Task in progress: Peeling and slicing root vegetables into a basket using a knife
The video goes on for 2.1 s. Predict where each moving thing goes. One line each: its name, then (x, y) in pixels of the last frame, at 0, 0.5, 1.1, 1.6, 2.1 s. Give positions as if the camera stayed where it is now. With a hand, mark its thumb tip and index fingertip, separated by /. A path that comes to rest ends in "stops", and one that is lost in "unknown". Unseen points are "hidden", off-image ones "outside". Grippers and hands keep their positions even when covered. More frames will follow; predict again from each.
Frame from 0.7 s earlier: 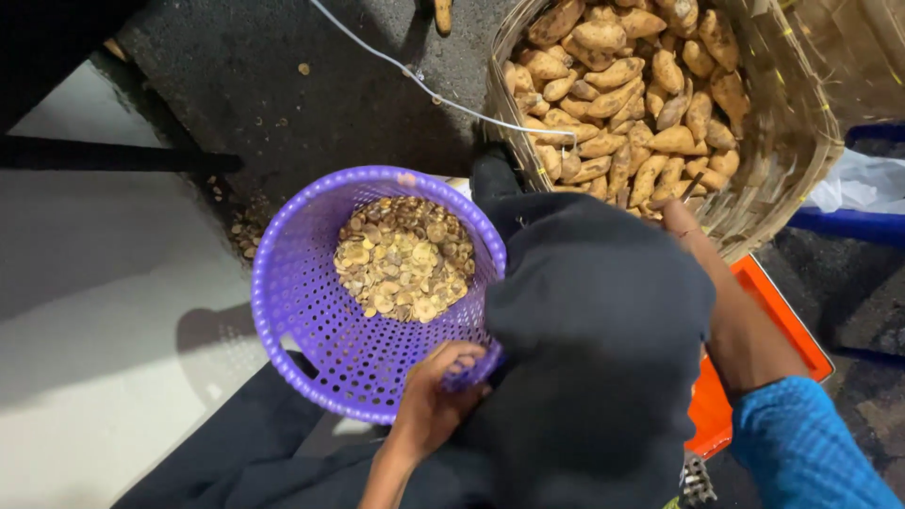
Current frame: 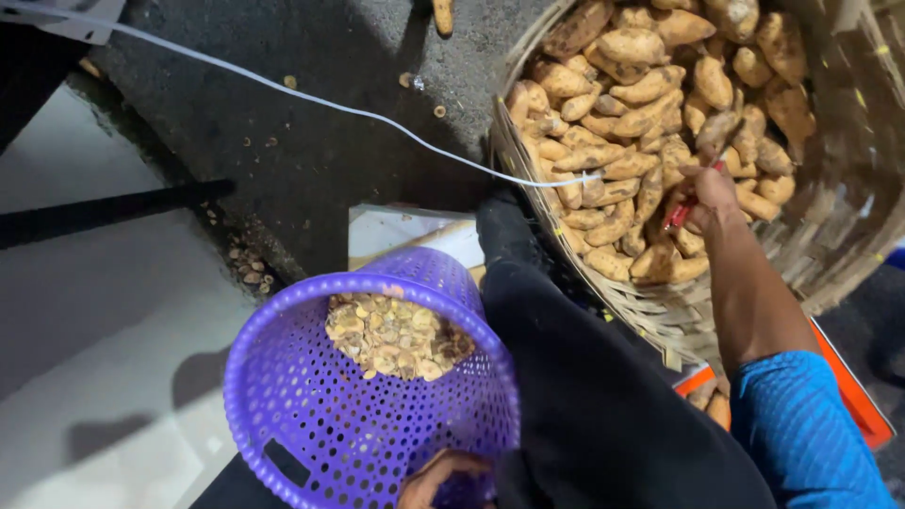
purple perforated plastic basket: (375, 379) (376, 385) (375, 386) (375, 395) outside
red-handled knife: (687, 204) (701, 218) (700, 197) (724, 222) (651, 318)
tan sweet potato: hidden (721, 175) (720, 164) (685, 177) (505, 350)
left hand: (493, 505)/(487, 471) outside/(488, 469) (496, 508)/(484, 463) (497, 501)/(492, 474) outside/(416, 487)
right hand: (682, 171)/(707, 149) (710, 176)/(723, 187) (716, 157)/(714, 158) (692, 195)/(699, 195) (605, 398)/(551, 324)

